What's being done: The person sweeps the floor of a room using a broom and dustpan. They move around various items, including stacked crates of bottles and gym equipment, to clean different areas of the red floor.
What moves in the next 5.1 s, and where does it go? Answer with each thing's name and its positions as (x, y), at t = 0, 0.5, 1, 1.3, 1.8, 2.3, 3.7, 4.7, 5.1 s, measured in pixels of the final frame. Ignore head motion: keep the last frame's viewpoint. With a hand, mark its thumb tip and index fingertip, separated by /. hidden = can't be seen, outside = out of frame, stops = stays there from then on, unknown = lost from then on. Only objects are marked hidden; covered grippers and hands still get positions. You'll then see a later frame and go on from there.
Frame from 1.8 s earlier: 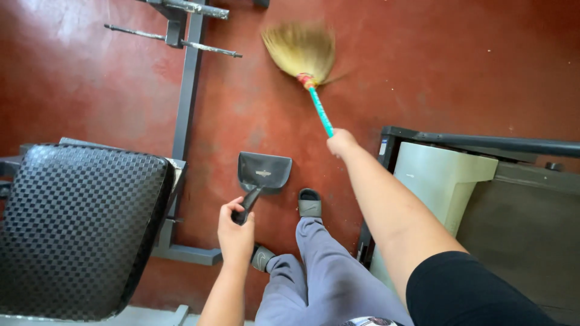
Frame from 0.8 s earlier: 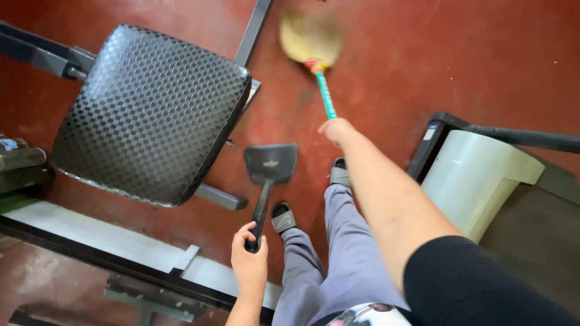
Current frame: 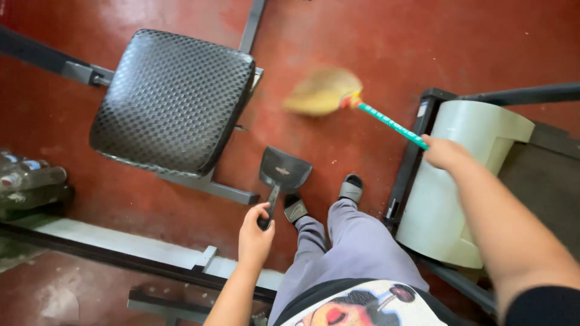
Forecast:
straw broom with green handle: (360, 105) (322, 187) (364, 178) (388, 204) (374, 255) (376, 214) (394, 85) (383, 217) (397, 309)
black long-handled dustpan: (283, 173) (300, 179) (355, 185) (386, 200) (383, 245) (334, 214) (332, 88) (397, 170) (431, 290)
left hand: (275, 224)/(265, 221) (288, 204)/(284, 196) (331, 212)/(324, 204) (350, 208)/(348, 198) (354, 226)/(357, 217) (319, 200)/(318, 189) (320, 107)/(312, 99) (358, 170)/(360, 159) (397, 267)/(404, 256)
right hand: (431, 154)/(424, 140) (381, 229)/(373, 224) (397, 261)/(394, 254) (387, 283)/(384, 282) (339, 323)/(349, 311) (353, 301)/(360, 282) (479, 144)/(469, 130) (370, 268)/(367, 266) (356, 317)/(358, 316)

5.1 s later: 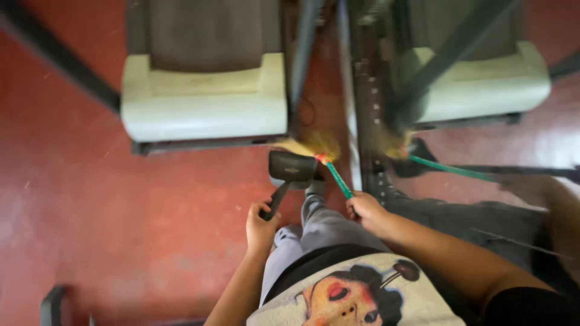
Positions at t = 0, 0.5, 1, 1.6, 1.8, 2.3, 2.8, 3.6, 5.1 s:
straw broom with green handle: (328, 164) (349, 82) (337, 138) (297, 196) (284, 212) (259, 191) (217, 185) (143, 253) (21, 206)
black long-handled dustpan: (291, 170) (331, 146) (314, 170) (249, 218) (244, 232) (192, 254) (166, 262) (139, 279) (33, 286)
left hand: (280, 212)/(268, 210) (318, 196)/(309, 193) (291, 237)/(286, 232) (243, 257)/(236, 254) (232, 260)/(225, 258) (197, 306)/(187, 310) (186, 292)/(176, 294) (149, 302)/(138, 308) (62, 289)/(52, 295)
right hand: (345, 204)/(345, 200) (348, 138)/(349, 123) (361, 183)/(360, 173) (326, 237)/(330, 239) (340, 241)/(337, 234) (277, 208)/(277, 214) (254, 210)/(260, 210) (201, 203)/(194, 200) (82, 167)/(86, 156)

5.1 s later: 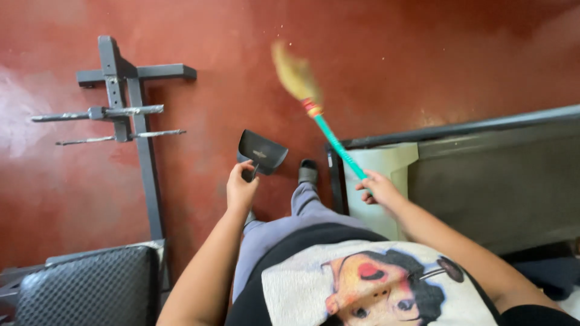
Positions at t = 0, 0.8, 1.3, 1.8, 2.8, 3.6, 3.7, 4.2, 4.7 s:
straw broom with green handle: (317, 117) (322, 130) (353, 101) (283, 89) (178, 110) (232, 119) (246, 100) (352, 25) (372, 35)
black long-handled dustpan: (261, 154) (298, 120) (284, 103) (248, 111) (150, 179) (166, 157) (182, 137) (279, 23) outside
left hand: (259, 179)/(253, 170) (288, 140)/(289, 130) (268, 137)/(265, 127) (236, 149)/(229, 142) (182, 218)/(171, 219) (200, 189)/(190, 188) (210, 174)/(200, 173) (270, 67)/(265, 58) (322, 18)/(323, 7)
right hand: (363, 181)/(365, 171) (401, 162)/(394, 156) (367, 137)/(369, 142) (370, 118)/(359, 109) (219, 122)/(224, 121) (308, 98)/(303, 92) (317, 99)/(312, 94) (377, 72)/(380, 71) (390, 75)/(389, 82)

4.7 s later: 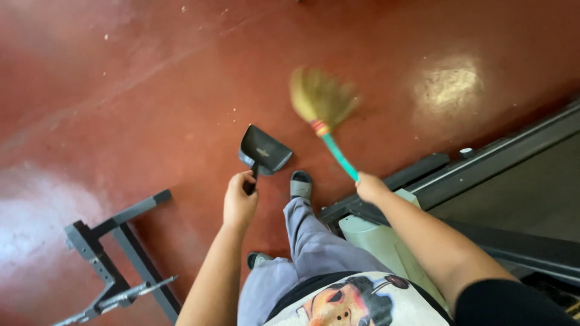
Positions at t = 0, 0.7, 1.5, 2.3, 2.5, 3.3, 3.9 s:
straw broom with green handle: (325, 136) (297, 127) outside outside outside outside outside
black long-handled dustpan: (264, 152) (251, 156) (189, 16) outside outside outside outside
left hand: (257, 193)/(253, 184) (228, 168)/(225, 160) (136, 42)/(122, 32) outside outside outside outside
right hand: (358, 184)/(360, 184) (349, 205)/(354, 189) (270, 72)/(269, 56) outside outside outside outside

